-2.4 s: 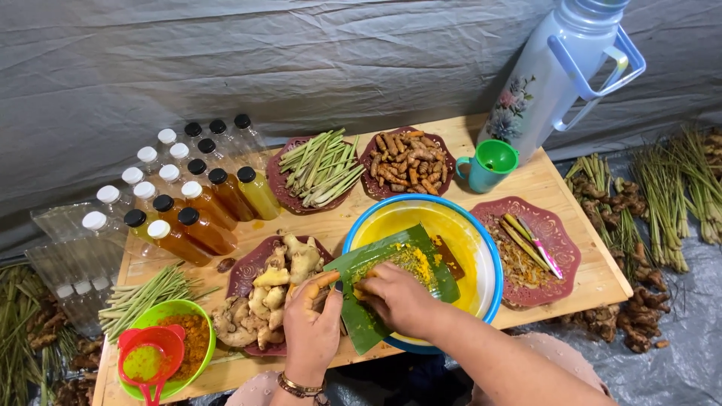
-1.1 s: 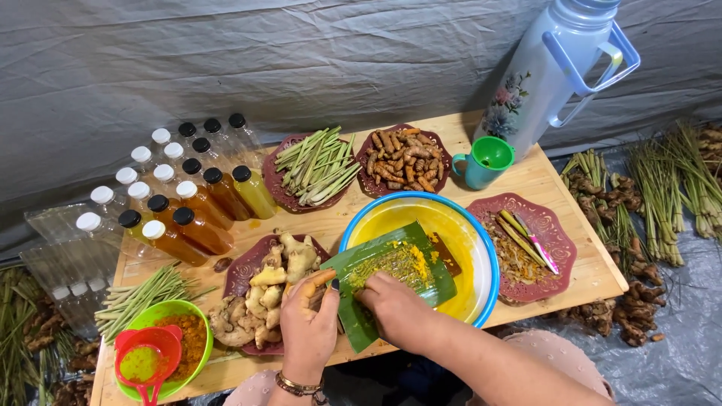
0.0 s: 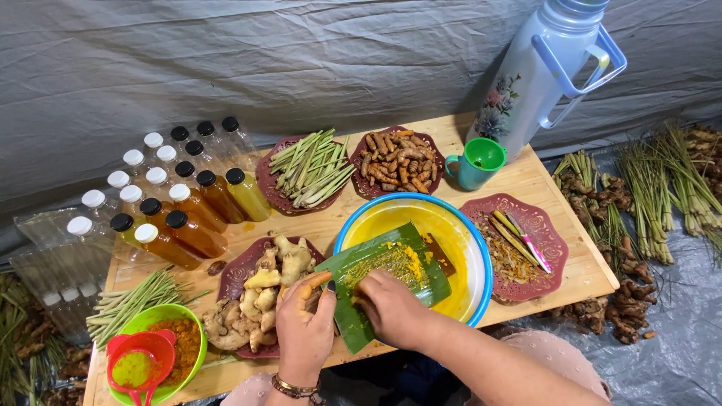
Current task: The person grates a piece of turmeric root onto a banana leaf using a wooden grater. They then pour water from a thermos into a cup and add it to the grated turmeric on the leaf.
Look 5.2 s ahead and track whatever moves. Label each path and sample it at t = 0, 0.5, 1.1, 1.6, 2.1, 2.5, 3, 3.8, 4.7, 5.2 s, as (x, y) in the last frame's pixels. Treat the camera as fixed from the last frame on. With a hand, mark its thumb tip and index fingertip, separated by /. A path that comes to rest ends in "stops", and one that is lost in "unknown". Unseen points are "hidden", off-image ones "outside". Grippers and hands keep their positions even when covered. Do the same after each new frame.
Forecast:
banana leaf piece: (384, 275) (384, 275) (385, 275) (379, 286) (380, 285) (391, 272) (376, 289) (386, 275) (379, 285) (380, 278)
small turmeric root piece: (355, 298) (358, 295) (355, 298) (372, 276) (393, 260) (350, 281) (369, 264) (359, 280) (397, 270) (371, 300)
right hand: (362, 301)/(363, 295) (364, 301)/(364, 295) (360, 302)/(362, 297) (376, 283)/(377, 279) (393, 266)/(392, 267) (355, 284)/(356, 281) (374, 271)/(375, 268) (369, 283)/(370, 281) (402, 276)/(398, 270) (375, 305)/(378, 298)

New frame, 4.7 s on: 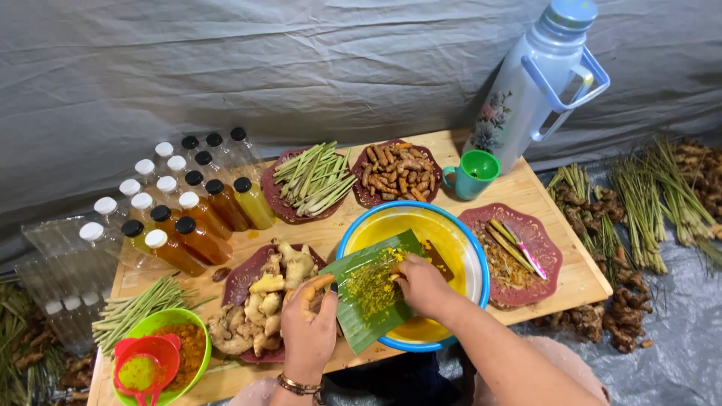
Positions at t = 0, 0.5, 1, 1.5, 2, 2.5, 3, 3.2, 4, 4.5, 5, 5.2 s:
small turmeric root piece: (396, 276) (371, 304) (369, 299) (372, 298) (373, 295) (376, 292) (387, 282) (364, 301) (393, 289) (376, 305) (408, 280) (371, 297)
right hand: (401, 282)/(397, 276) (375, 309)/(379, 302) (374, 309)/(371, 302) (375, 304)/(374, 301) (375, 302)/(376, 298) (378, 299)/(380, 294) (389, 289)/(391, 290) (366, 308)/(369, 304) (392, 296)/(396, 297) (381, 310)/(386, 311) (411, 286)/(413, 286) (376, 306)/(379, 303)

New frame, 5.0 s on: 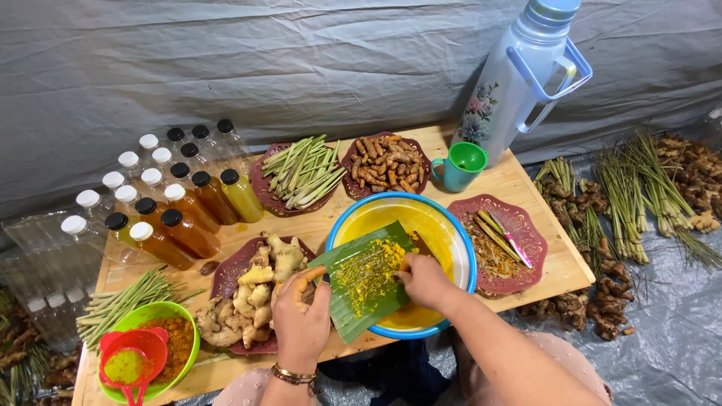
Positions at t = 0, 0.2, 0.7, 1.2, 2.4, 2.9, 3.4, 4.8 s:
wooden grater: (422, 246) (427, 253) (426, 254) (328, 283) (419, 240) (428, 250) (429, 256) (427, 256)
small turmeric root piece: (398, 272) (361, 289) (377, 270) (409, 244) (394, 263) (388, 261) (381, 263) (374, 286)
right hand: (401, 277)/(403, 278) (366, 298)/(369, 295) (379, 276)/(383, 277) (418, 254)/(408, 250) (403, 270)/(394, 264) (393, 268)/(389, 261) (384, 269)/(382, 270) (380, 297)/(377, 296)

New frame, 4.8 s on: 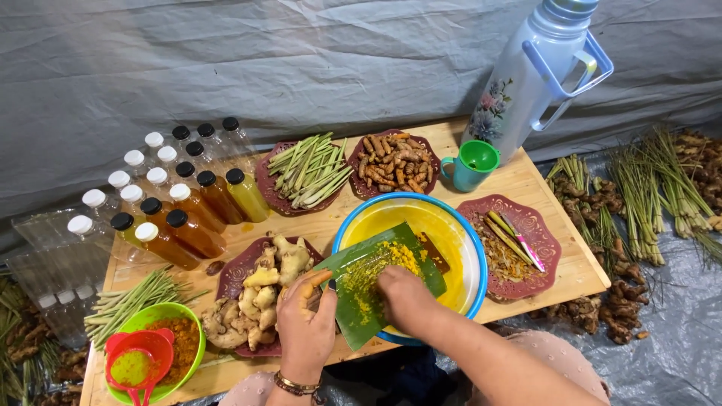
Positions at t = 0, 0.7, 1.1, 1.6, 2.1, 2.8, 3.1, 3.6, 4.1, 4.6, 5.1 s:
banana leaf piece: (375, 283) (374, 285) (374, 284) (373, 285) (369, 286) (386, 271) (386, 269) (385, 274) (381, 274) stops
small turmeric root piece: (380, 284) (384, 272) (394, 262) (394, 252) (366, 266) (349, 272) (347, 276) (354, 281) (358, 293) (362, 301) (375, 295)
right hand: (386, 296)/(383, 294) (390, 280)/(386, 279) (394, 265)/(391, 265) (396, 261)/(390, 260) (372, 269)/(368, 270) (356, 274)/(352, 280) (355, 279)/(352, 280) (359, 287)/(355, 284) (363, 299)/(360, 297) (366, 310)/(363, 307) (378, 303)/(375, 299)

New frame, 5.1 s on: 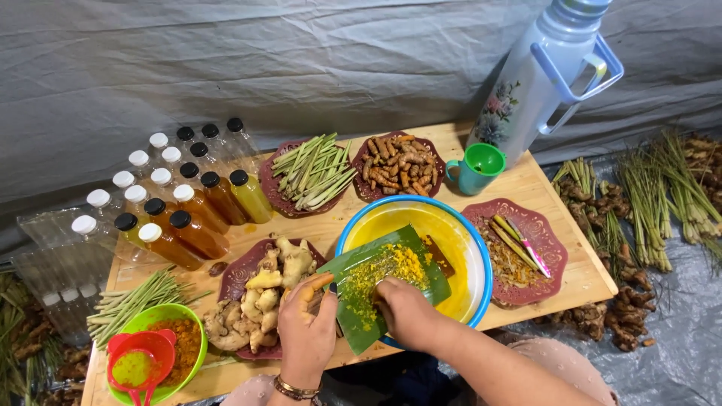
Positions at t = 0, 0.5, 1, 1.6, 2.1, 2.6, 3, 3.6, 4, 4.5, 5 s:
small turmeric root piece: (378, 297) (383, 279) (381, 281) (386, 277) (384, 277) (388, 269) (391, 282) (392, 277) (380, 285) (382, 278) (390, 276)
right hand: (381, 304)/(377, 301) (392, 292)/(378, 283) (388, 289)/(380, 283) (385, 286)/(388, 283) (391, 281)/(393, 283) (396, 282)/(389, 275) (392, 293)/(394, 290) (398, 289)/(394, 282) (387, 290)/(383, 291) (388, 285)/(384, 283) (393, 283)/(392, 282)

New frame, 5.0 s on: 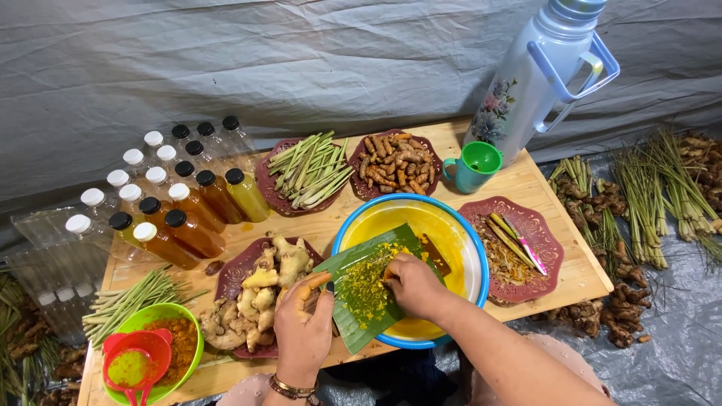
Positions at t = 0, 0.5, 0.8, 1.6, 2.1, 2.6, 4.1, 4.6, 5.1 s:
wooden grater: (437, 257) (436, 257) (327, 290) (321, 314) (316, 318) (316, 299) (303, 294) stops
small turmeric root piece: (388, 276) (382, 287) (409, 258) hidden hidden hidden hidden hidden hidden
left hand: (329, 297)/(330, 281) (328, 298)/(328, 283) (326, 296)/(329, 280) (309, 306)/(306, 286) (329, 325)/(320, 300) (320, 293)/(309, 282) (300, 294)/(288, 271) (300, 294)/(290, 269) (293, 293)/(284, 269)
right hand: (392, 283)/(390, 282) (387, 295)/(386, 294) (414, 268)/(408, 266) (433, 291)/(404, 262) (431, 280)/(426, 272) (434, 277)/(430, 266) (430, 296)/(403, 267) (423, 294)/(417, 280) (417, 300)/(409, 294)

